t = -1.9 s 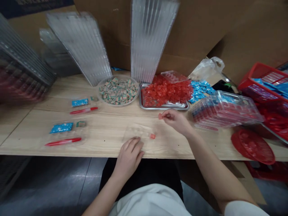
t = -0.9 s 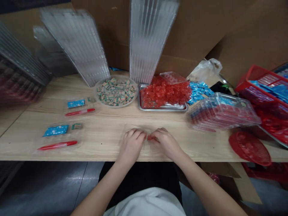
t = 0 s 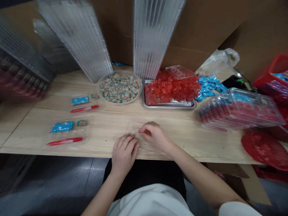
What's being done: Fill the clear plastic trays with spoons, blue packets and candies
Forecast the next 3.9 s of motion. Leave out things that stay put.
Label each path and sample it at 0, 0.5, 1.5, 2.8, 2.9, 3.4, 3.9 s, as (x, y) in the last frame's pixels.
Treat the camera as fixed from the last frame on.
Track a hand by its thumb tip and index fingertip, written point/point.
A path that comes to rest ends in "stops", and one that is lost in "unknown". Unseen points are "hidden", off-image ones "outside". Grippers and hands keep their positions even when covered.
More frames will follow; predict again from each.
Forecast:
left hand: (136, 145)/(139, 140) (140, 135)/(142, 130) (142, 134)/(143, 130) (144, 143)/(150, 136) (144, 143)/(150, 136) (145, 142)/(150, 134) (141, 123)/(145, 114)
right hand: (143, 133)/(142, 133) (151, 128)/(149, 130) (148, 129)/(147, 130) (258, 106)/(255, 101) outside (281, 151)/(276, 149) (181, 102)/(176, 99)

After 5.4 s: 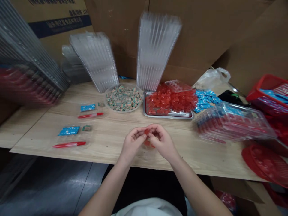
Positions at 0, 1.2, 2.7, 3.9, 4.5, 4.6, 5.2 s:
small red square candy: (147, 131) (147, 145) (136, 138) stops
small red square candy: hidden hidden (152, 111) (156, 118) (160, 142) (160, 142) (158, 142)
left hand: (147, 135)/(147, 130) (146, 143)/(143, 147) (130, 156)/(134, 152) (158, 118)/(157, 114) (162, 141)/(162, 141) (168, 151)/(160, 150) (160, 139)/(158, 145)
right hand: (149, 136)/(147, 130) (149, 148)/(147, 143) (153, 112)/(149, 112) unknown

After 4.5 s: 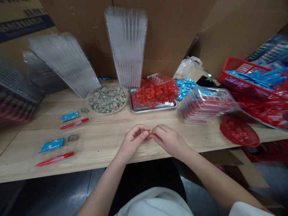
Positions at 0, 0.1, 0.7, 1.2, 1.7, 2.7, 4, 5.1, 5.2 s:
clear plastic candy insert tray: (137, 142) (137, 142) (137, 142) (137, 142) (137, 142) (133, 138) (165, 129) (130, 173) (133, 168)
clear tray with blue packet and red utensil: (75, 119) (75, 119) (75, 119) (75, 119) (75, 119) (72, 118) (138, 143) stops
small red square candy: (139, 136) (139, 136) (139, 136) (139, 136) (139, 136) (139, 136) (174, 131) (144, 160) (145, 158)
small red square candy: (133, 136) (133, 136) (133, 136) (133, 136) (133, 136) (133, 136) (168, 127) (135, 164) (136, 161)
small red square candy: (128, 136) (128, 136) (128, 136) (128, 136) (128, 136) (128, 136) (161, 122) (125, 169) (126, 165)
small red square candy: (149, 134) (149, 134) (146, 135) (147, 134) (127, 141) (122, 134) (155, 118) (111, 175) (112, 169)
left hand: (148, 133)/(149, 132) (154, 140)/(149, 141) (146, 131)/(146, 137) (147, 134)/(148, 135) (121, 146)/(124, 143) (84, 117)/(87, 116) (157, 164)/(154, 150) (132, 156)/(125, 160) (132, 147)/(128, 145)
right hand: (153, 135)/(154, 139) (155, 141)/(157, 146) unknown

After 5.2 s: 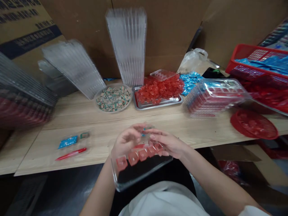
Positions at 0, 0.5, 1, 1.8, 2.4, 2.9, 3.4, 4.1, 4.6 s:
clear plastic candy insert tray: (140, 161) (142, 143) (141, 138) (176, 112) (227, 86) hidden hidden hidden hidden
clear tray with blue packet and red utensil: (142, 137) (142, 138) (141, 132) (178, 109) (227, 86) stops
clear tray with blue packet and red utensil: (72, 146) (72, 146) (72, 146) (72, 146) (72, 146) (82, 145) (108, 132) stops
small red square candy: (151, 151) (148, 142) (147, 136) (190, 110) hidden hidden hidden hidden hidden
small red square candy: (143, 154) (141, 142) (141, 137) (180, 113) hidden hidden hidden hidden hidden
small red square candy: (133, 158) (135, 142) (136, 138) (171, 114) hidden hidden hidden hidden hidden
small red square candy: (122, 163) (129, 141) (130, 139) (163, 116) hidden hidden hidden hidden hidden
left hand: (138, 141)/(135, 139) (129, 145)/(125, 136) (129, 139)/(126, 131) (168, 117)/(155, 104) (193, 106)/(190, 94) (97, 151)/(91, 143) (112, 108)/(110, 101) (135, 143)/(144, 134) (147, 126)/(148, 128)
right hand: (150, 136)/(144, 132) (155, 128)/(155, 121) (151, 121)/(150, 118) (199, 106)/(194, 101) (267, 86)/(252, 94) (164, 127)/(159, 125) (155, 122)/(151, 123) (150, 100)/(149, 100) (152, 121)/(153, 126)

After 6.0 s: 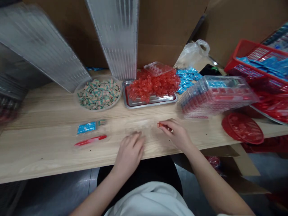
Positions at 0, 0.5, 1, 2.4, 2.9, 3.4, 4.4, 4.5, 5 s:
small red square candy: (159, 125) (151, 127) stops
small red square candy: hidden hidden (151, 102) (146, 129) stops
small red square candy: hidden hidden hidden (146, 110) (131, 133) (136, 147) (126, 146) (125, 146) (129, 147)
small red square candy: hidden hidden hidden hidden hidden (140, 100) (145, 133) (145, 133) (145, 130)
left hand: (141, 143)/(145, 135) (140, 150)/(145, 142) (140, 150)/(144, 142) (137, 146)/(140, 136) (134, 134)/(130, 138) (137, 149)/(134, 151) (132, 141)/(136, 138) (130, 147)/(131, 138) (132, 147)/(131, 142)
right hand: (160, 128)/(158, 126) (152, 123)/(151, 123) (150, 106)/(149, 104) (147, 112)/(148, 115) (139, 115)/(138, 116) (141, 102)/(140, 99) (147, 136)/(142, 129) (148, 135)/(143, 130) (146, 131)/(142, 128)

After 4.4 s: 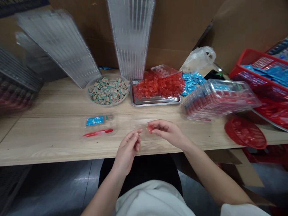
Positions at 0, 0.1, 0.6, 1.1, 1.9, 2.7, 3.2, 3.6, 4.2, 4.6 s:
small red square candy: (132, 139) (131, 139) (134, 140) (134, 142) (139, 144) hidden hidden hidden hidden hidden
small red square candy: (150, 128) (151, 128) (150, 126) (157, 123) (158, 135) (147, 128) stops
small red square candy: hidden hidden hidden hidden hidden (148, 96) (143, 124) (140, 128) stops
left hand: (139, 134)/(142, 133) (136, 140)/(137, 132) (137, 141)/(137, 136) (137, 143)/(138, 140) (147, 142)/(144, 138) (139, 146)/(145, 145) (140, 147)/(145, 146) (139, 147)/(146, 146) (144, 93)/(148, 85) (145, 96)/(149, 95)
right hand: (153, 131)/(148, 125) (154, 130)/(149, 125) (152, 127)/(148, 124) (159, 125)/(157, 122) (156, 135)/(152, 133) (149, 96)/(149, 93) (144, 123)/(141, 122) (141, 129)/(139, 130) (153, 94)/(154, 87) (163, 97)/(162, 92)

